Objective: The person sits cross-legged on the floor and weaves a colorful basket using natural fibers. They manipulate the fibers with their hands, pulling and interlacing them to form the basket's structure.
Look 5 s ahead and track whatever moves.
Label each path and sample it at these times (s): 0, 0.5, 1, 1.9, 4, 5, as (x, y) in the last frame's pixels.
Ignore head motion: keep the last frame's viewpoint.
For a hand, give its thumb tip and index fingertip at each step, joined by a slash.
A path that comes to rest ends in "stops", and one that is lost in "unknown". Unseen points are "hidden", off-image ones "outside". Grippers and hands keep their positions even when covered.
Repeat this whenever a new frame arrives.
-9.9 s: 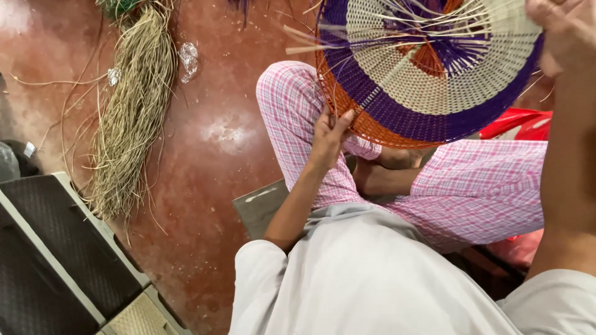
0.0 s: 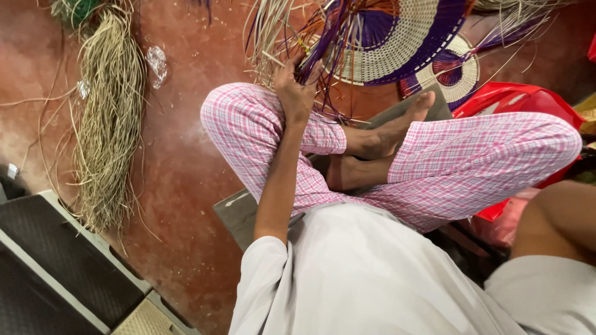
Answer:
round purple, cream and orange woven basket piece: (384, 28) (406, 39) (397, 39) (384, 39) (338, 26) (332, 27)
left hand: (319, 65)/(303, 56) (325, 75)/(310, 61) (329, 71)/(305, 47) (352, 60)/(344, 39) (361, 33)/(361, 33) (353, 28)/(353, 23)

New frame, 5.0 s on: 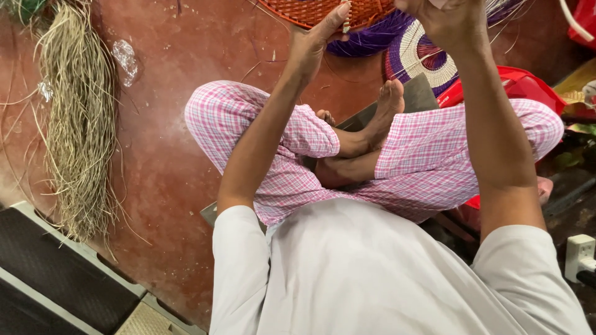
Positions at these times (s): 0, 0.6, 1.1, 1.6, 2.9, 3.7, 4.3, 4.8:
round purple, cream and orange woven basket piece: (324, 9) (327, 13) (312, 10) (314, 8) outside outside outside outside
left hand: (347, 10)/(347, 3) (351, 15)/(353, 8) (336, 7)/(335, 1) (338, 7)/outside (346, 12)/(344, 4) (339, 6)/outside (339, 4)/outside (335, 3)/outside

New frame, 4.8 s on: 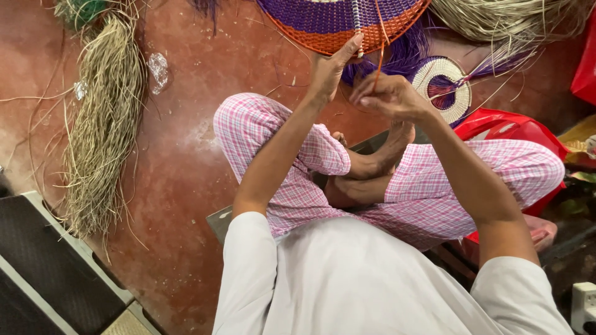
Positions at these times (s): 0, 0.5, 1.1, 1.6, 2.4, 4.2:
round purple, cream and orange woven basket piece: (343, 17) (341, 13) (375, 24) (375, 25) (355, 37) (360, 66)
left hand: (361, 40)/(359, 35) (359, 40)/(360, 41) (378, 62)/(380, 59) (378, 63)/(377, 57) (363, 52)/(360, 44) (344, 103)/(333, 113)
right hand: (361, 102)/(356, 103) (383, 71)/(371, 90) (389, 64)/(401, 59) (404, 65)/(403, 62) (430, 54)/(425, 46) (406, 57)/(413, 46)

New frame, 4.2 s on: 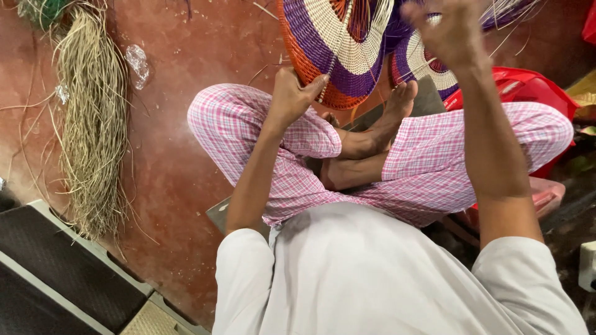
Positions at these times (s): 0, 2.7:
round purple, cream and orange woven basket piece: (340, 37) (383, 37)
left hand: (327, 81)/(315, 94) (297, 58)/(286, 42)
right hand: (391, 21)/(398, 6) (479, 2)/outside

